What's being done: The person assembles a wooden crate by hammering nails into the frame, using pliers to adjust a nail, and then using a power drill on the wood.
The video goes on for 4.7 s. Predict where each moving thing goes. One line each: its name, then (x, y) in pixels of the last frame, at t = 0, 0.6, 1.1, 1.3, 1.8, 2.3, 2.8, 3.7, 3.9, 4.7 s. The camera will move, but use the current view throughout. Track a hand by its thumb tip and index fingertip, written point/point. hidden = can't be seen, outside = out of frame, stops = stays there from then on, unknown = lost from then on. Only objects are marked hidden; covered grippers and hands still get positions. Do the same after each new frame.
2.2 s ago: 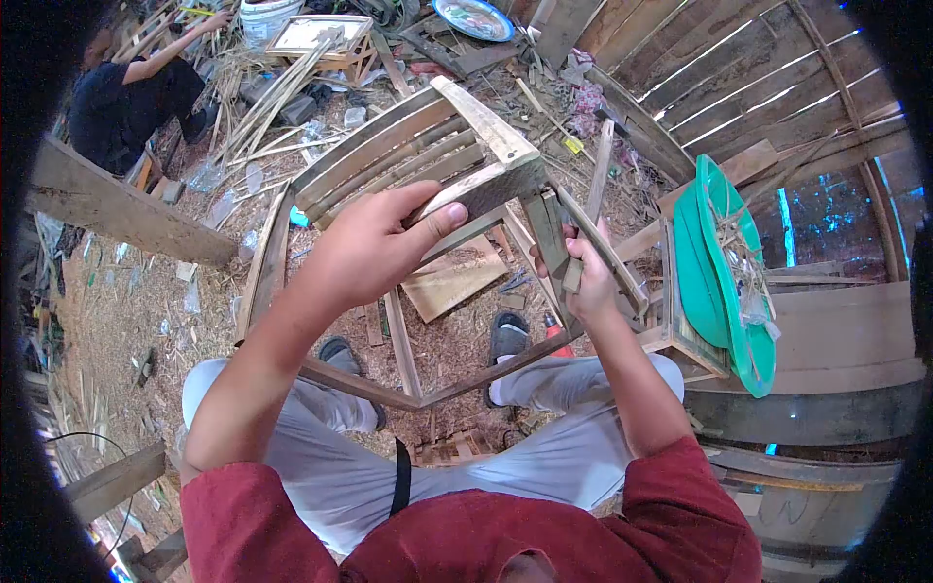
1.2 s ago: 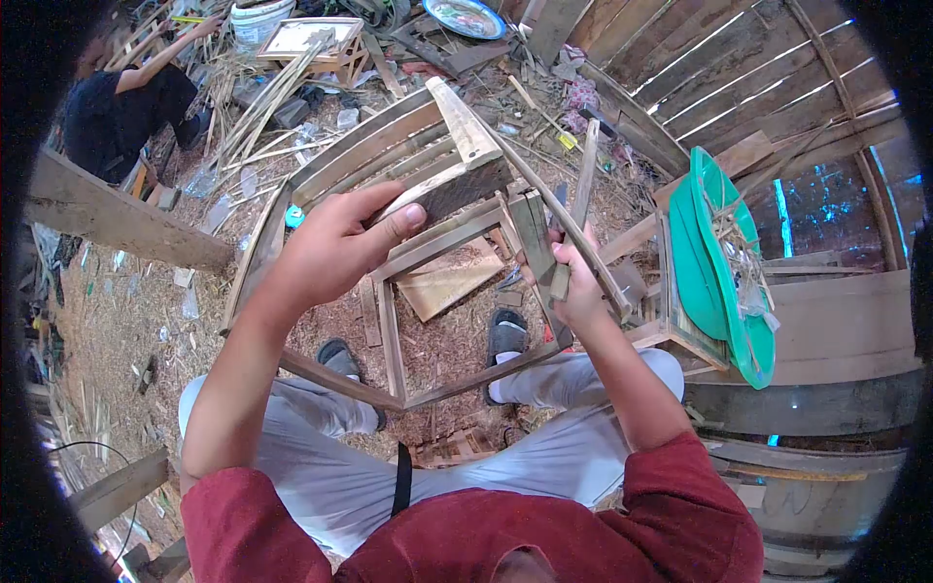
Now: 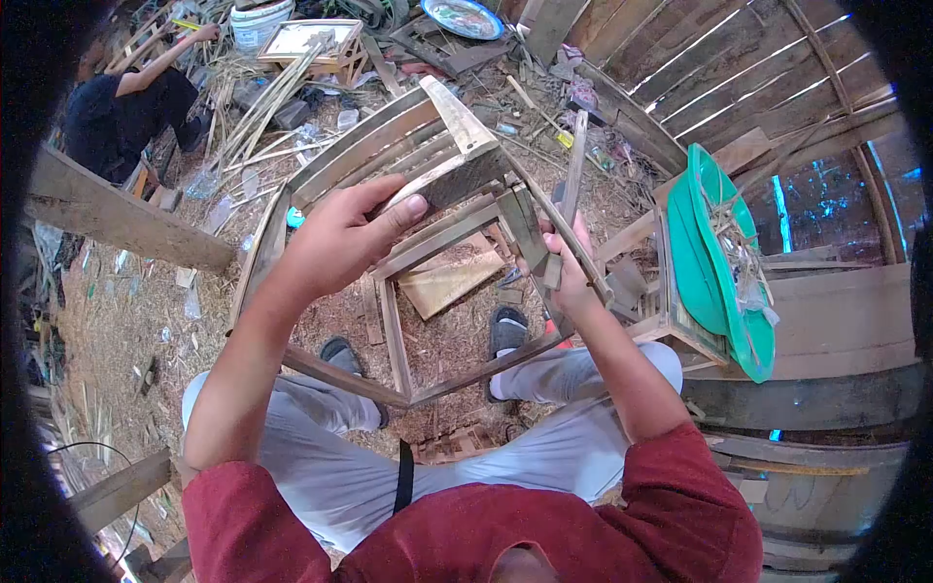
slatted wooden crate frame: (408, 236) (415, 236) (414, 242) (421, 242) (424, 244) (424, 245) (427, 247) (408, 271) (417, 280) (438, 293)
wooden-handled hammer: (570, 192) (575, 191) (574, 199) (569, 202) (575, 201) (572, 203) (576, 203) (652, 148) (720, 223) (531, 363)
left hand: (421, 201)/(416, 203) (429, 212)/(413, 221) (429, 219)/(414, 208) (433, 217)/(423, 210) (438, 215)/(421, 207) (441, 218)/(433, 210) (450, 240)/(428, 233) (492, 211)/(451, 189) (484, 212)/(454, 176) (439, 238)/(416, 218)
right hand: (550, 232)/(554, 211) (552, 234)/(556, 215) (554, 242)/(553, 224) (550, 247)/(552, 228) (556, 243)/(557, 226) (550, 255)/(547, 229) (553, 252)/(551, 226) (603, 191)/(610, 173) (653, 281)/(658, 272) (599, 378)/(618, 370)

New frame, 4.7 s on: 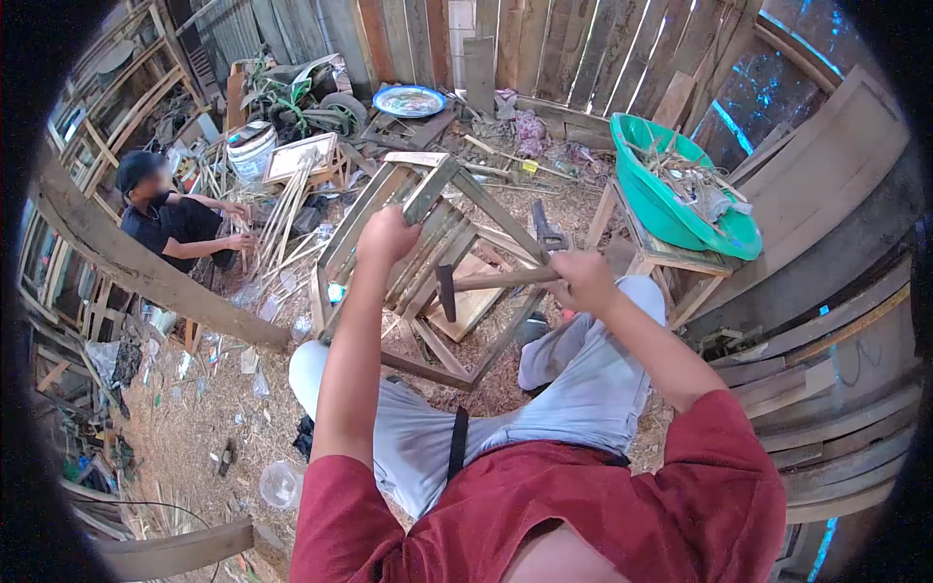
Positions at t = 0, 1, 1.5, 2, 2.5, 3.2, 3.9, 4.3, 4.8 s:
slatted wooden crate frame: (427, 267) (429, 273) (438, 270) (450, 273) (446, 275) (416, 276) (412, 283) stops
wooden-handled hammer: (493, 280) (517, 272) (497, 339) (555, 251) (483, 342) (539, 306) (562, 232) (467, 386) (581, 284)
left hand: (414, 229)/(400, 226) (422, 242)/(411, 237) (442, 240)/(428, 237) (459, 242)/(450, 239) (440, 240)/(428, 236) (400, 242)/(387, 238) (392, 256)/(377, 255) stops
right hand: (545, 274)/(562, 267) (548, 290)/(560, 281) (554, 333)/(564, 323) (586, 290)/(602, 292) (545, 360)/(557, 347) (537, 318)/(544, 304) (586, 278)/(600, 278) (516, 354)/(537, 336) (541, 306)/(559, 295)

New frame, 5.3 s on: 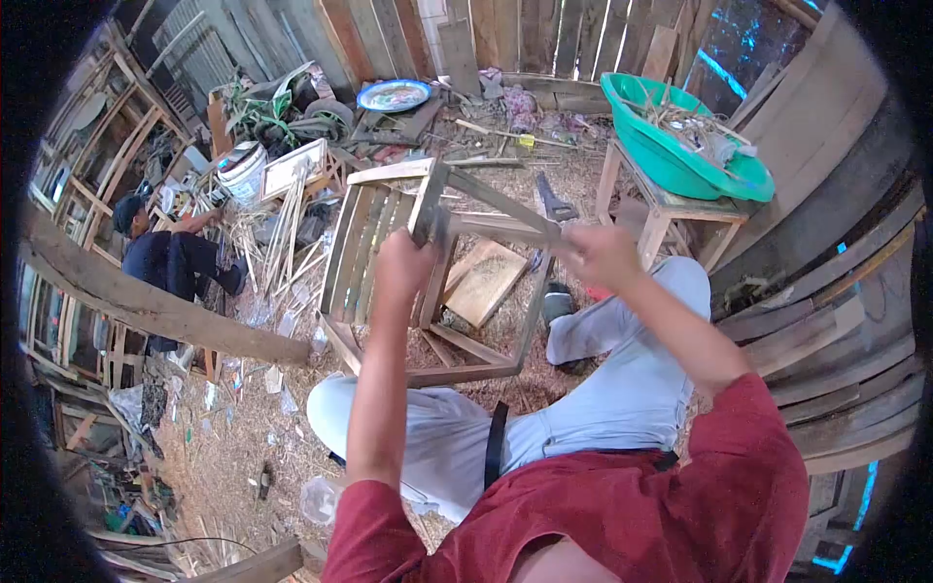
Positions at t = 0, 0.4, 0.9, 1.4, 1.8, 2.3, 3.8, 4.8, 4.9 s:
slatted wooden crate frame: (429, 270) (429, 273) (444, 286) (422, 292) (420, 293) (425, 295) (414, 296) (370, 279) (367, 280)
wooden-handled hammer: (496, 236) (536, 245) (579, 254) (562, 297) (528, 287) (592, 247) (523, 301) (513, 382) (509, 390)
left hand: (422, 244)/(407, 244) (416, 252)/(402, 253) (441, 287)/(417, 292) (404, 331)/(390, 320) (405, 331)/(393, 321) (410, 337)/(400, 324) (392, 330)/(379, 320) (280, 250)/(292, 266) (278, 247)/(291, 262)
right hand: (554, 256)/(580, 252) (582, 272)/(601, 271) (622, 284)/(624, 324) (596, 333)/(598, 369) (587, 311)/(592, 352) (612, 296)/(603, 343) (568, 325)/(574, 364) (505, 360)/(514, 355) (494, 367)/(500, 362)

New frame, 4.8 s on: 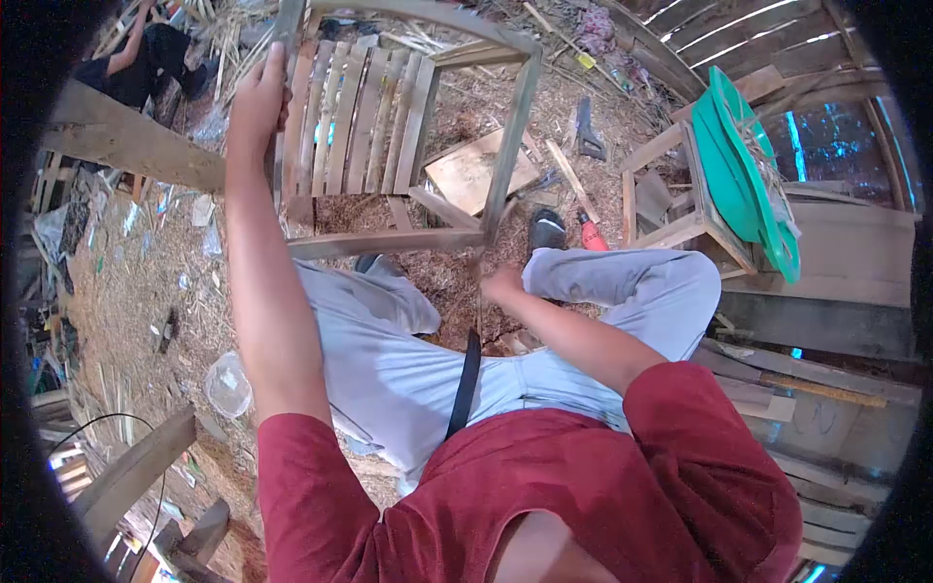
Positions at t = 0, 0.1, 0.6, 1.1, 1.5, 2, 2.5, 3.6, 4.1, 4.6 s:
slatted wooden crate frame: (394, 131) (390, 132) (375, 82) (398, 67) (416, 94) (425, 148) (440, 184) (443, 227) (419, 253) (404, 267)
yellow-green handled pliers: hidden hidden (433, 235) (436, 228) (486, 276) (670, 277) (680, 288) (569, 273) (521, 312) (475, 346)
left hand: (282, 48)/(287, 76) (281, 42)/(289, 70) (295, 31)/(305, 55) (311, 20)/(318, 45) (324, 25)/(336, 48) (324, 73)/(323, 83) (354, 192)/(340, 173) (415, 311)/(366, 273) (426, 351)/(333, 280) (431, 368)/(337, 301)
right hand: (482, 274)/(491, 272) (470, 279)/(475, 275) (430, 230)/(439, 221) (450, 230)/(458, 231) (485, 264)/(490, 274) (660, 314)/(649, 307) (669, 318)/(659, 282) (582, 298)/(560, 298) (536, 339)/(513, 339) (499, 354)/(490, 364)

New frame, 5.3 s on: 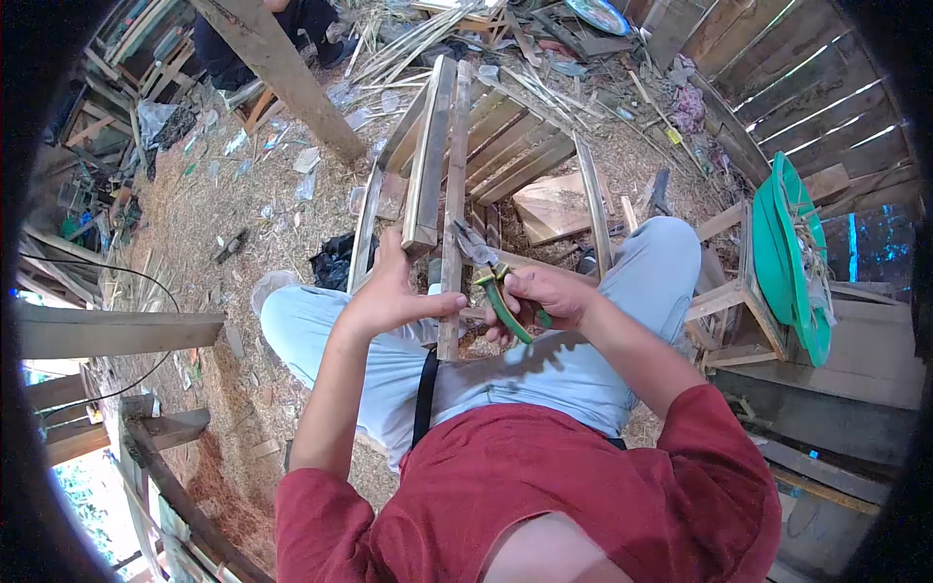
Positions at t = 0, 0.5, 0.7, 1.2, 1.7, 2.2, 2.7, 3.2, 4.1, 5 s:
slatted wooden crate frame: (466, 192) (463, 191) (465, 190) (468, 193) (466, 192) (465, 190) (471, 184) (472, 184) (466, 190) (503, 189)
yellow-green handled pliers: (491, 273) (496, 261) (495, 250) (490, 252) (486, 245) (489, 248) (484, 242) (484, 241) (519, 273) (559, 300)
left hand: (459, 301)/(413, 228) (457, 305)/(410, 228) (463, 303)/(420, 224) (460, 309)/(413, 224) (459, 309)/(418, 229) (454, 305)/(425, 230) (462, 307)/(421, 227) (457, 308)/(424, 229) (490, 330)/(444, 258) (488, 315)/(494, 298)
right hand: (512, 276)/(517, 311) (521, 302)/(506, 273) (533, 287)/(521, 253) (525, 283)/(516, 260) (525, 272)/(509, 241) (534, 272)/(510, 245) (526, 262)/(510, 243) (525, 262)/(507, 239) (539, 311)/(537, 291) (559, 319)/(580, 338)

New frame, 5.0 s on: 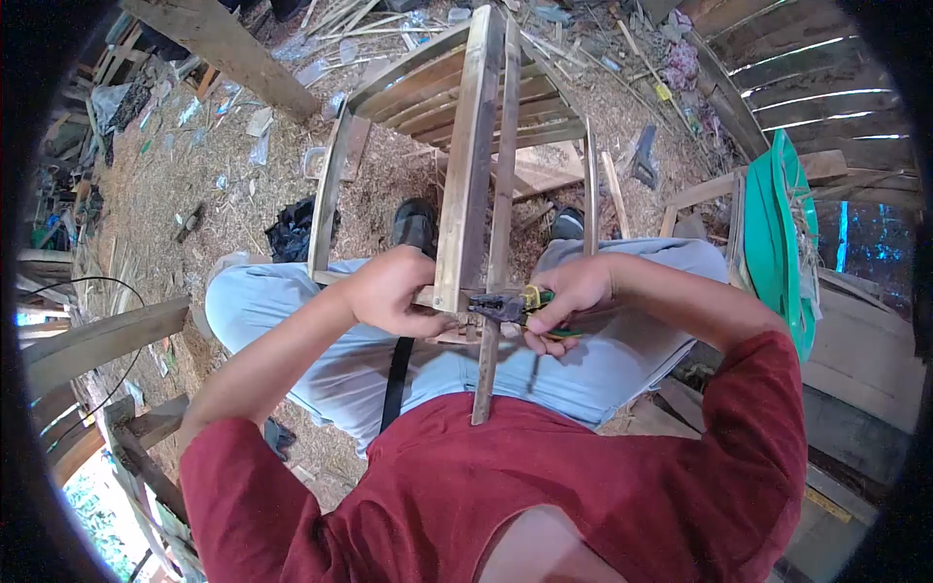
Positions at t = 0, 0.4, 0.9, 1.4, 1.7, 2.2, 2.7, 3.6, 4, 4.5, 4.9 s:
slatted wooden crate frame: (459, 172) (466, 166) (466, 162) (467, 173) (449, 195) (436, 226) (436, 202) (443, 165) (497, 166) (529, 161) (520, 132)
yellow-green handled pliers: (528, 306) (534, 308) (536, 318) (581, 327) (538, 313) (542, 333) (544, 320) (567, 294) (603, 270) (629, 246) (639, 175)
left hand: (444, 325)/(451, 303) (448, 319)/(441, 295) (444, 317)/(440, 298) (449, 316)/(451, 287) (406, 285)/(386, 240) (478, 375)/(514, 392) (463, 312)/(519, 349) (510, 350)/(549, 339) (549, 318)/(559, 334) (457, 243)/(442, 189) (339, 134)/(358, 113)
right hand: (527, 332)/(550, 348) (538, 356)/(559, 345) (542, 361)/(563, 354) (571, 387)/(589, 377) (522, 369)/(542, 357) (553, 352)/(550, 371) (571, 339)/(554, 360) (576, 337)/(575, 302) (611, 283)/(622, 252) (642, 262)/(653, 234) (651, 190)/(657, 169)

